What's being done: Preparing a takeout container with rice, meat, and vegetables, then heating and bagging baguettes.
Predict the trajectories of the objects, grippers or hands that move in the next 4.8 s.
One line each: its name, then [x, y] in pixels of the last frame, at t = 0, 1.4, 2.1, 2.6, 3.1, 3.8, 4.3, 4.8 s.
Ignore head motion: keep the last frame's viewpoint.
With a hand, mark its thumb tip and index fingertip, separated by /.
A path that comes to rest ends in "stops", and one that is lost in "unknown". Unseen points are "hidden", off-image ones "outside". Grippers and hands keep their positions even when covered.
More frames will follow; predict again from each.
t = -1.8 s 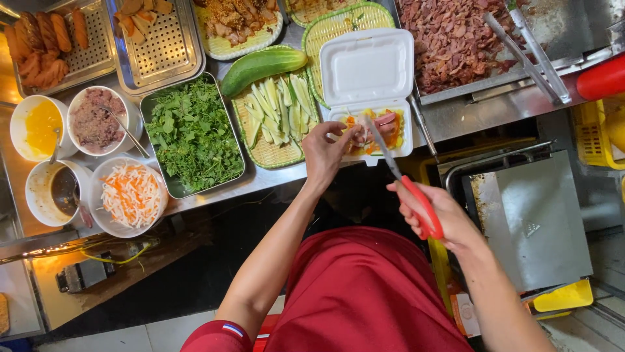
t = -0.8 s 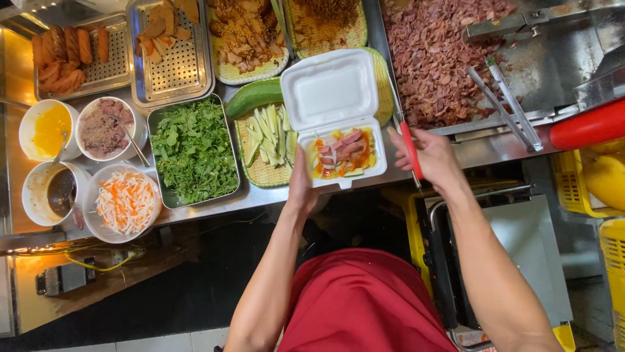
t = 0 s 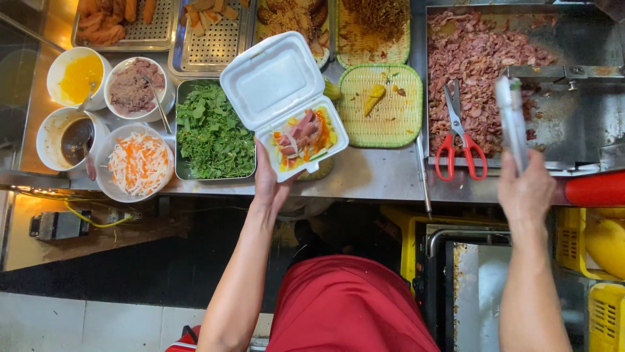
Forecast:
white foam takeout container: [287, 113] [276, 94] [278, 98] [225, 98] [205, 88] [216, 63] [203, 62] [207, 59]
metal tongs: [513, 125] [358, 124] [339, 141] [251, 123] [308, 49] [221, 77] [297, 49] [302, 45]
pink sausage pieces: [304, 131] [297, 108] [298, 114] [245, 113] [227, 98] [238, 74] [224, 74] [228, 70]
roast pork slice: hidden hidden hidden hidden hidden [192, 74] [208, 80] [211, 75]
left hand: [255, 140]/[281, 127] [244, 124]/[272, 108] [243, 126]/[275, 113] [192, 128]/[226, 112] [176, 124]/[209, 108] [181, 93]/[217, 83] [168, 93]/[205, 83] [172, 89]/[210, 79]
right hand: [506, 155]/[523, 154] [371, 153]/[391, 132] [360, 164]/[374, 143] [285, 157]/[294, 127] [327, 70]/[327, 49] [263, 105]/[268, 88] [321, 74]/[327, 56] [325, 70]/[330, 54]

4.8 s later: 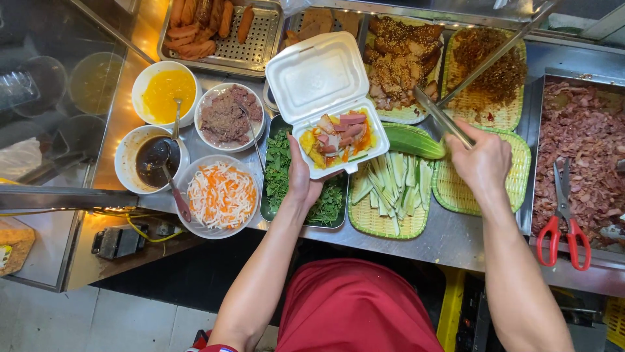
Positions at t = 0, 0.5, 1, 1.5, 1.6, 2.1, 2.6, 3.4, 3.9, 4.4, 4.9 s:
white foam takeout container: [328, 110] [330, 105] [322, 108] [324, 100] [322, 100] [314, 105] [319, 105] [331, 113] [415, 146] [508, 174] [529, 166]
metal tongs: [444, 117] [450, 122] [437, 121] [424, 146] [426, 149] [447, 130] [445, 143] [384, 191] outside [609, 127] [624, 128]
pink sausage pieces: [350, 125] [350, 119] [344, 121] [345, 114] [343, 113] [333, 115] [342, 117] [352, 130] [432, 163] [523, 197] [542, 190]
roast pork slice: [326, 125] [328, 121] [321, 122] [321, 118] [319, 117] [312, 118] [318, 120] [326, 129] [410, 162] [499, 192] [516, 184]
roast pork slice: hidden hidden [407, 98] [363, 112] [363, 113] [352, 126] [360, 128] [369, 146] [452, 180] [541, 216] [561, 209]
left hand: [287, 137]/[319, 126] [291, 135]/[321, 124] [284, 135]/[316, 123] [284, 132]/[317, 120] [284, 132]/[316, 121] [276, 135]/[310, 122] [281, 135]/[312, 122] [287, 139]/[320, 130] [377, 174]/[403, 159] [472, 201]/[486, 189] [489, 189]/[499, 179]
right hand: [451, 139]/[457, 123] [459, 143]/[468, 129] [448, 142]/[456, 122] [445, 171]/[445, 151] [442, 175]/[443, 154] [452, 148]/[466, 130] [456, 169]/[459, 153] [396, 225]/[406, 197] [624, 188]/outside [619, 152]/outside [624, 150]/outside

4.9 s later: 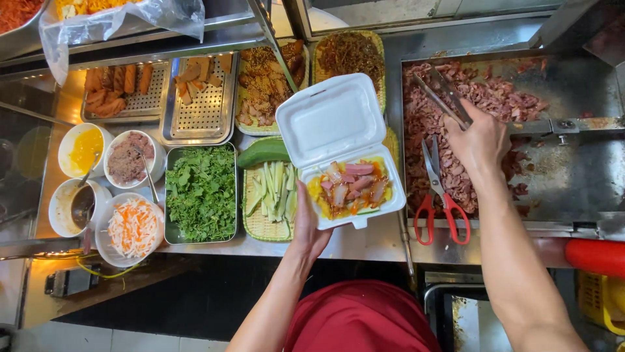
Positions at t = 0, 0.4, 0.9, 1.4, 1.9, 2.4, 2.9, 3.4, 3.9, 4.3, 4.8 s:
white foam takeout container: [342, 154] [351, 145] [354, 134] [369, 111] [372, 107] [355, 111] [358, 116] [354, 132] [288, 175] [279, 169] [270, 172]
metal tongs: [444, 100] [437, 106] [437, 109] [482, 123] [428, 174] [426, 178] [431, 191] [434, 182] [396, 104] [378, 90] [369, 105]
pink sausage pieces: [359, 174] [369, 163] [372, 150] [390, 122] [394, 123] [376, 123] [379, 127] [367, 143] [305, 187] [294, 177] [283, 178]
roast pork slice: [334, 173] [344, 162] [346, 150] [365, 125] hidden hidden hidden hidden hidden hidden hidden
roast pork slice: [379, 189] [388, 180] [391, 166] [408, 138] [405, 140] [402, 142] [399, 144] [365, 176] [332, 204] [324, 192] [313, 191]
portion of chopped pink meat: hidden hidden hidden [418, 90] [360, 142] [353, 143] [356, 148] [352, 165] [293, 205] [287, 199] [277, 198]
left hand: [297, 183]/[328, 171] [306, 172]/[338, 163] [310, 161]/[341, 153] [330, 137]/[359, 130] [326, 138]/[357, 130] [310, 142]/[348, 132] [314, 146]/[350, 136] [309, 162]/[341, 153] [253, 210]/[283, 192] [247, 206]/[275, 184] [239, 209]/[271, 187]
right hand: [450, 120]/[457, 102] [443, 126]/[453, 107] [443, 126]/[449, 117] [495, 153]/[503, 127] [444, 200]/[451, 169] [442, 203]/[448, 175] [453, 218]/[456, 188] [454, 211]/[458, 178] [411, 119]/[412, 101] [393, 105]/[393, 87] [381, 118]/[381, 104]

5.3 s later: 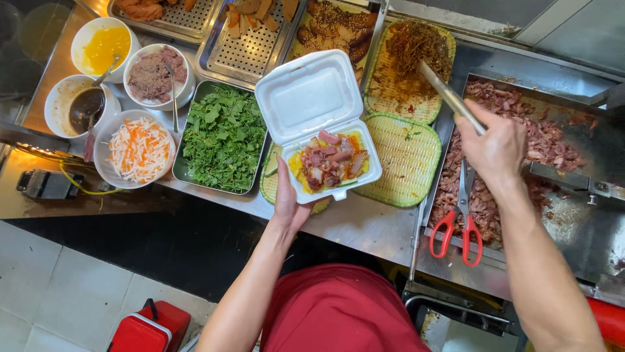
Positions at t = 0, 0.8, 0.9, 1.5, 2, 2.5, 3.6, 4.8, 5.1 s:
white foam takeout container: [319, 130] [330, 111] [329, 113] [243, 123] [22, 92] outside outside [19, 44] [34, 50]
metal tongs: [453, 98] [409, 160] [416, 155] [398, 126] outside outside outside [55, 93] [51, 103]
pink sausage pieces: [331, 141] [341, 119] [341, 120] [257, 129] [34, 92] outside [12, 38] [28, 51] [44, 56]
roast pork slice: [357, 162] [325, 154] [320, 153] [292, 146] [78, 110] [12, 80] [41, 56] [56, 73] hidden
portion of chopped pink meat: [317, 161] [328, 145] [328, 145] [249, 155] [36, 122] outside [17, 67] hidden hidden
pinch of brown fried shreds: [422, 65] [345, 138] [341, 140] [258, 149] [48, 112] outside [22, 56] hidden hidden
clump of pale shredded meat: hidden hidden hidden hidden hidden outside outside [38, 75] [52, 80]
left hand: [277, 159]/[310, 147] [287, 144]/[319, 131] [286, 143]/[319, 130] [201, 164]/[238, 141] outside/[24, 105] outside outside/[22, 48] outside/[47, 66] outside/[58, 75]
right hand: [464, 119]/[470, 106] [438, 189]/[436, 152] [439, 183]/[442, 147] [421, 160]/[423, 140] outside outside outside [46, 119]/[66, 92] [41, 128]/[61, 100]

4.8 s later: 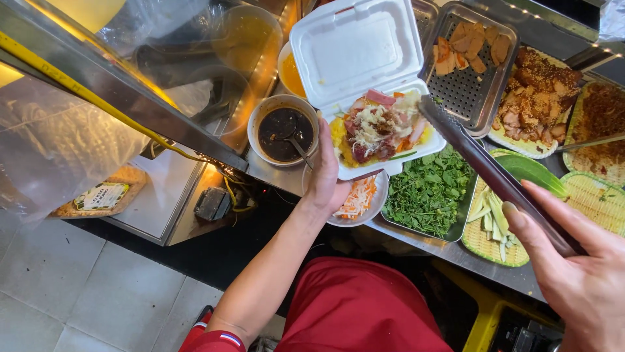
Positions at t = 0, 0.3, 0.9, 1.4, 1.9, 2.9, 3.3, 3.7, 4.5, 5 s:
white foam takeout container: [369, 90] [368, 94] [390, 117] [436, 158] [390, 198] [375, 182] [399, 178] [382, 174] [397, 176] [416, 167]
metal tongs: [498, 174] [489, 186] [497, 207] [513, 243] [485, 240] [499, 241] [544, 245] [485, 219] [524, 227] [518, 246]
pink sausage pieces: [380, 99] [380, 103] [401, 126] [448, 169] [398, 204] [384, 189] [409, 188] [392, 184] [407, 186] [418, 189]
roast pork slice: [418, 131] hidden hidden hidden [435, 218] [420, 214] [445, 217] [428, 209] [443, 213] [443, 224]
clump of pale shredded meat: [379, 125] [379, 129] [391, 154] [442, 190] [400, 227] [383, 212] [406, 211] [390, 206] [405, 208] [417, 204]
bunch of green herbs: hidden hidden hidden hidden hidden hidden hidden hidden [496, 198] [446, 209]
left hand: [319, 123]/[360, 109] [317, 126]/[357, 117] [336, 145]/[373, 138] [437, 217]/[415, 180] [380, 253]/[379, 211] [352, 225]/[361, 193] [376, 222]/[382, 188] [355, 220]/[370, 188] [364, 216]/[380, 183] [363, 203]/[396, 180]
right hand: [511, 209]/[529, 179] [506, 220]/[528, 189] [516, 252]/[540, 219] [564, 304]/[576, 265] [522, 273]/[530, 249] [520, 275]/[531, 259] [573, 291]/[588, 273] [502, 256]/[519, 238] [548, 271]/[559, 253] [564, 322]/[573, 287]

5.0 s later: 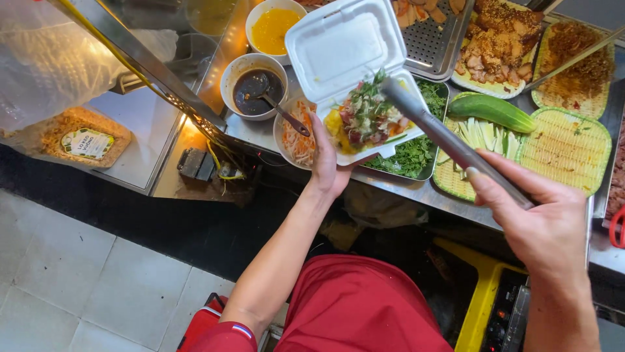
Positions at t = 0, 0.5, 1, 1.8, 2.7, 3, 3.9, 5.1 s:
white foam takeout container: [357, 82] [361, 92] [345, 112] [594, 156] [203, 219] [157, 194] [179, 170] [130, 194]
metal tongs: [456, 144] [454, 160] [416, 132] stops
small ladle with brown handle: [280, 110] [280, 110] hidden hidden [287, 123] [267, 100] [292, 71] hidden
pink sausage pieces: [357, 97] [366, 99] [355, 122] [598, 168] [218, 217] [172, 195] [189, 167] [136, 185]
roast pork slice: [386, 131] [388, 142] [390, 153] outside [267, 217] [217, 200] [236, 163] hidden
clump of pale shredded meat: [363, 119] [360, 136] [346, 157] [579, 203] [236, 250] [187, 227] [210, 195] [174, 211]
bunch of green herbs: [371, 98] [370, 124] [360, 144] [592, 194] [237, 233] [190, 210] [210, 178] [162, 197]
left hand: [310, 117]/[346, 103] [303, 123]/[344, 109] [294, 143]/[326, 130] [544, 181]/[563, 175] [180, 280]/[204, 237] [129, 248]/[159, 213] [160, 225]/[180, 190] [114, 261]/[138, 213]
right hand: [478, 179]/[488, 152] [463, 193]/[485, 165] [419, 155]/[437, 143] outside [297, 142]/[303, 116] [282, 102]/[286, 95] [363, 54]/[354, 65] unknown

